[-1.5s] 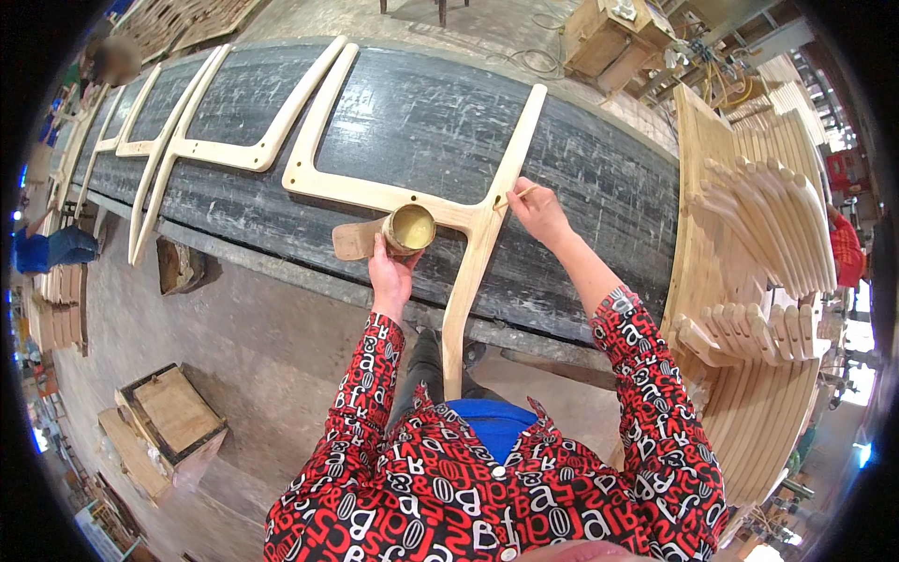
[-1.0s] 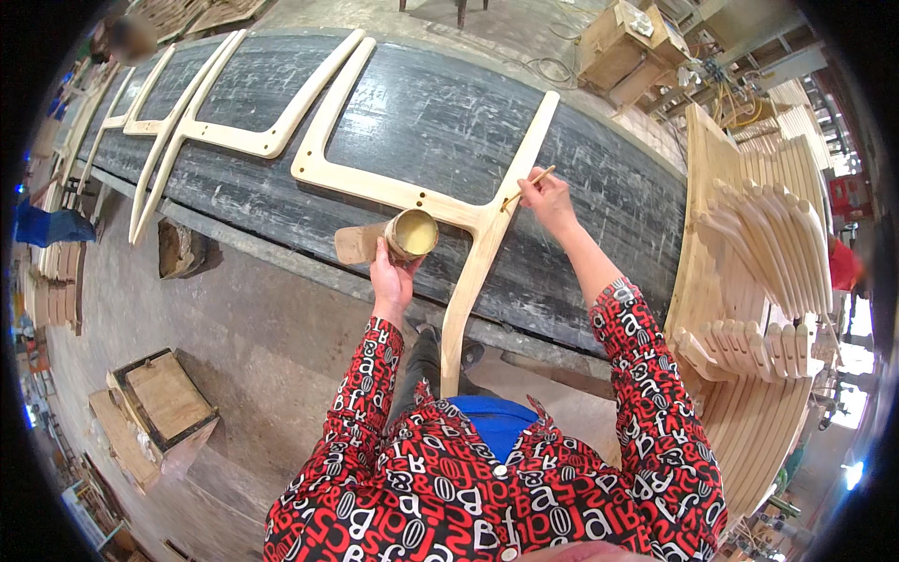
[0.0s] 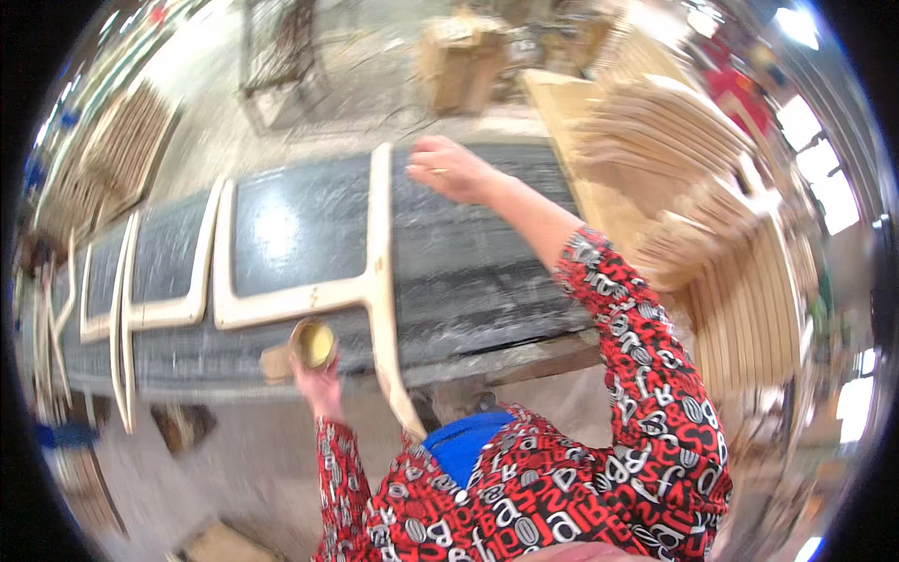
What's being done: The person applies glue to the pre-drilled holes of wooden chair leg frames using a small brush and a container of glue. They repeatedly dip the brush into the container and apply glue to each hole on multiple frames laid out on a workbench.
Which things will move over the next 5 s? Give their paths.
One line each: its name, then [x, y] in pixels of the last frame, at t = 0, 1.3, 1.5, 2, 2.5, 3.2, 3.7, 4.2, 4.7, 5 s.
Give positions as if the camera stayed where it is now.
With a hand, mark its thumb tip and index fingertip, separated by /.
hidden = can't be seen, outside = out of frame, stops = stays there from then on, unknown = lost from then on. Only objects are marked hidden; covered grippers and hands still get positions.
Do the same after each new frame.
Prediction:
glue cup with wooden paddle: [313, 346] [319, 342] [318, 343] [316, 389] [358, 318] [381, 292] [368, 267] [359, 270] [354, 294] [351, 297]
thin glue brush: [431, 170] hidden hidden [471, 193] [420, 238] [418, 260] [411, 245] [403, 221] [380, 230] [371, 230]
wooden chair leg frame: hidden [656, 183] [580, 177] [454, 225] [431, 258] stops
left hand: [281, 354]/[290, 339] [305, 354]/[306, 336] [302, 359]/[302, 341] [304, 403]/[303, 388] [337, 324]/[350, 310] [357, 295]/[370, 288] [345, 273]/[358, 264] [337, 279]/[348, 270] [333, 305]/[344, 294] [331, 308]/[341, 296]
right hand: [403, 173]/[408, 171] [661, 224]/[679, 205] [574, 190]/[587, 164] [447, 234]/[439, 219] [420, 236]/[421, 238] [418, 244]/[419, 254] [418, 235]/[420, 239] [401, 213]/[405, 218] [375, 233]/[382, 230] [367, 234]/[374, 232]

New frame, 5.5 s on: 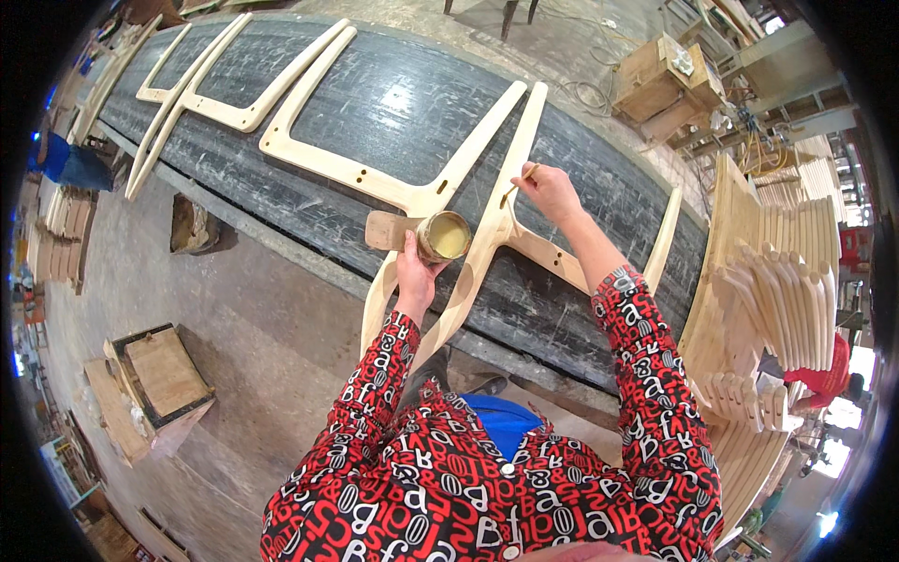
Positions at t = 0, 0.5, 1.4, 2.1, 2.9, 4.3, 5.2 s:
glue cup with wooden paddle: [442, 236] [457, 225] [524, 235] [470, 252] [467, 257] [567, 267] [571, 278]
thin glue brush: [521, 180] [548, 191] [582, 255] [573, 242] [560, 230] [622, 288] [649, 300]
left hand: [407, 230]/[428, 224] [429, 216]/[445, 213] [493, 222]/[512, 221] [440, 246]/[459, 239] [435, 253]/[455, 245] [546, 253]/[558, 251] [555, 267]/[564, 264]
right hand: [518, 180]/[527, 179] [548, 196]/[547, 196] [597, 251]/[595, 257] [573, 238]/[581, 243] [556, 226]/[563, 228] [639, 286]/[632, 287] [652, 295]/[650, 302]

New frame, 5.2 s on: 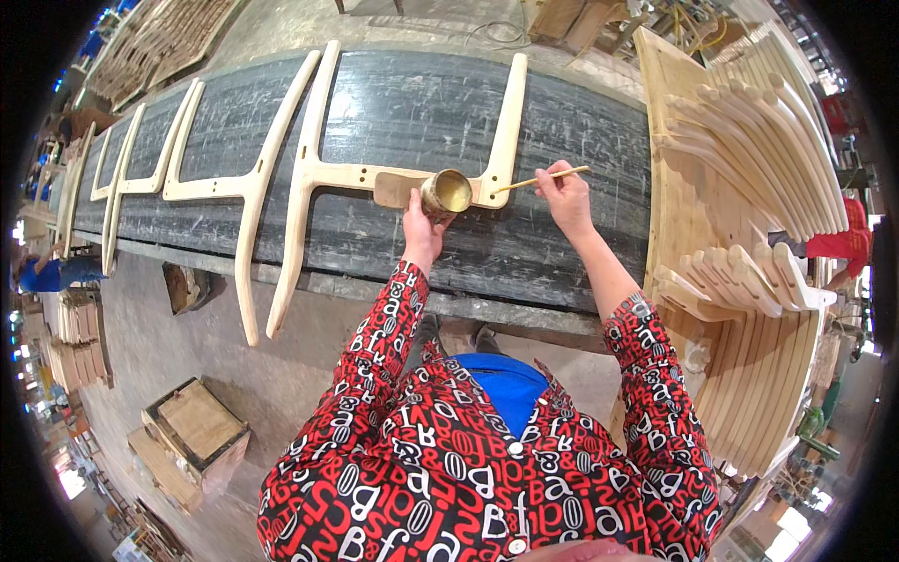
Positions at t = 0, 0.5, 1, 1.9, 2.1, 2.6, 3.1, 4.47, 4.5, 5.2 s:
glue cup with wooden paddle: [445, 192] [419, 212] [417, 214] [422, 217] [419, 220] [432, 222] [439, 207] [422, 216] stops
thin glue brush: [542, 178] [517, 179] [519, 160] [540, 174] [537, 188] [501, 182] [530, 181] [532, 192] [532, 193] [569, 188]
left hand: [414, 187]/[434, 182] [385, 212]/[405, 201] [383, 214]/[403, 204] [387, 221]/[407, 209] [387, 222]/[405, 212] [399, 224]/[417, 213] [410, 205]/[421, 198] [391, 222]/[407, 209] [390, 222]/[406, 208] [403, 208]/[418, 197]
right hand: [542, 169]/[547, 179] [510, 176]/[521, 178] [513, 157]/[524, 159] [541, 164]/[543, 174] [541, 175]/[543, 185] [493, 183]/[501, 182] [529, 178]/[530, 180] [542, 187]/[544, 191] [541, 188]/[544, 193] [573, 190]/[577, 187]

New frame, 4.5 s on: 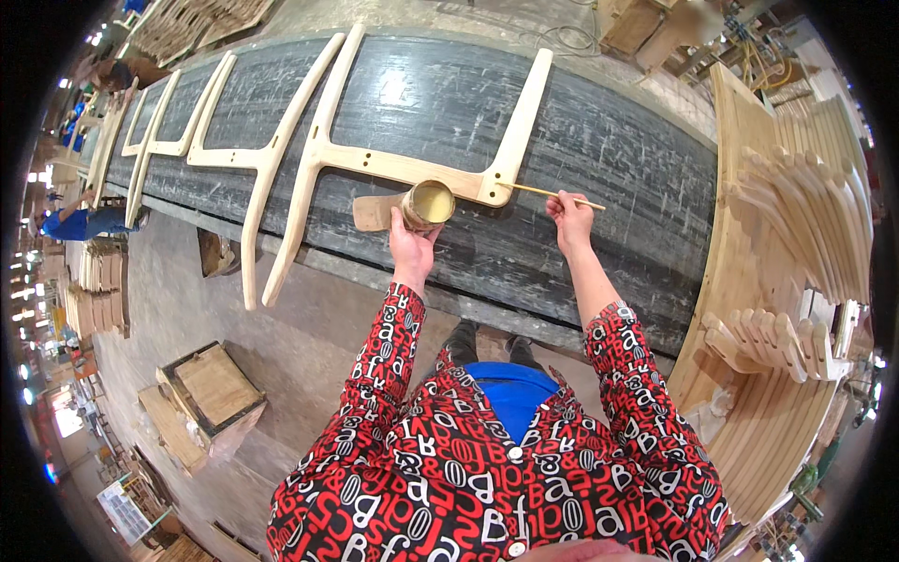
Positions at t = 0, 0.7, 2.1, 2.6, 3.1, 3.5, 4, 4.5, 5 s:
glue cup with wooden paddle: [427, 205] [431, 200] [384, 270] [387, 220] [369, 246] [407, 237] [469, 252] [469, 248] [479, 227]
thin glue brush: [551, 194] [582, 185] hidden hidden [687, 392] [641, 351] [551, 280] [524, 236] [545, 227]
wooden chair leg frame: hidden hidden hidden [810, 150] [621, 232] [562, 259] stops
left hand: [390, 209]/[412, 197] [405, 195]/[425, 186] [357, 279]/[376, 257] [353, 233]/[377, 213] [342, 257]/[362, 238] [382, 240]/[405, 225] [440, 246]/[452, 237] [438, 242]/[455, 236] [448, 225]/[467, 217]
right hand: [561, 189]/[563, 195] [587, 188]/[592, 186] [861, 211]/[853, 201] [841, 360]/[839, 342] [677, 400]/[679, 359] [681, 360]/[676, 351] [564, 265]/[552, 269] [522, 223]/[522, 235] [557, 219]/[556, 222]

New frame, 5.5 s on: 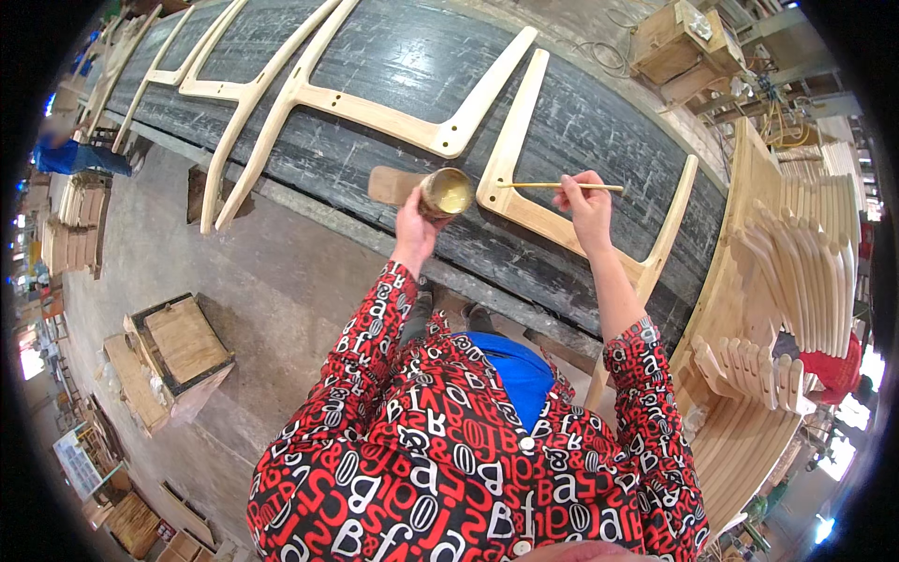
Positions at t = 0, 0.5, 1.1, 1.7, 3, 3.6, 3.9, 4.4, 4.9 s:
glue cup with wooden paddle: [445, 192] [407, 216] [416, 223] [417, 226] [431, 230] [462, 208] [522, 218] [582, 232] [536, 224]
thin glue brush: [560, 185] [526, 189] [532, 176] [548, 184] [510, 179] [567, 201] [588, 233] [633, 264] [642, 246]
left hand: [416, 187]/[434, 180] [380, 215]/[397, 205] [388, 222]/[406, 212] [390, 226]/[407, 216] [402, 226]/[420, 218] [442, 198]/[451, 195] [502, 204]/[513, 204] [561, 216]/[575, 217] [514, 214]/[529, 211]
right hand: [563, 175]/[565, 186] [522, 185]/[532, 189] [525, 173]/[536, 176] [549, 188]/[548, 184] [507, 190]/[511, 187] [568, 203]/[566, 204] [599, 226]/[593, 232] [647, 263]/[641, 262] [648, 239]/[644, 247]

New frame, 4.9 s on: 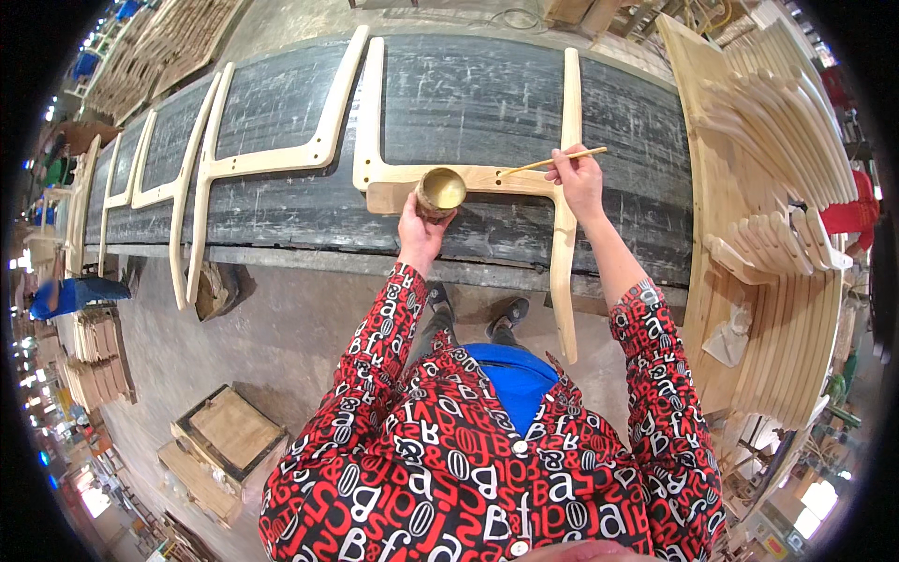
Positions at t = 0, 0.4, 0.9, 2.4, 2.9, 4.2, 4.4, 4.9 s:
glue cup with wooden paddle: [440, 192] [414, 215] [427, 249] [438, 263] [436, 261] [536, 201] [523, 195] [534, 171]
thin glue brush: [553, 160] [521, 164] [521, 153] [526, 174] [490, 169] [603, 196] [597, 193] [592, 185]
left hand: [410, 193]/[428, 183] [387, 218]/[406, 206] [398, 236]/[410, 231] [412, 250]/[427, 248] [408, 259]/[424, 256] [511, 201]/[512, 191] [501, 197]/[503, 191] [514, 172]/[520, 171]
right hand: [555, 149]/[557, 160] [514, 161]/[525, 164] [515, 150]/[525, 154] [525, 172]/[527, 173] [493, 169]/[490, 169] [607, 184]/[606, 196] [615, 181]/[614, 192] [606, 177]/[603, 185]

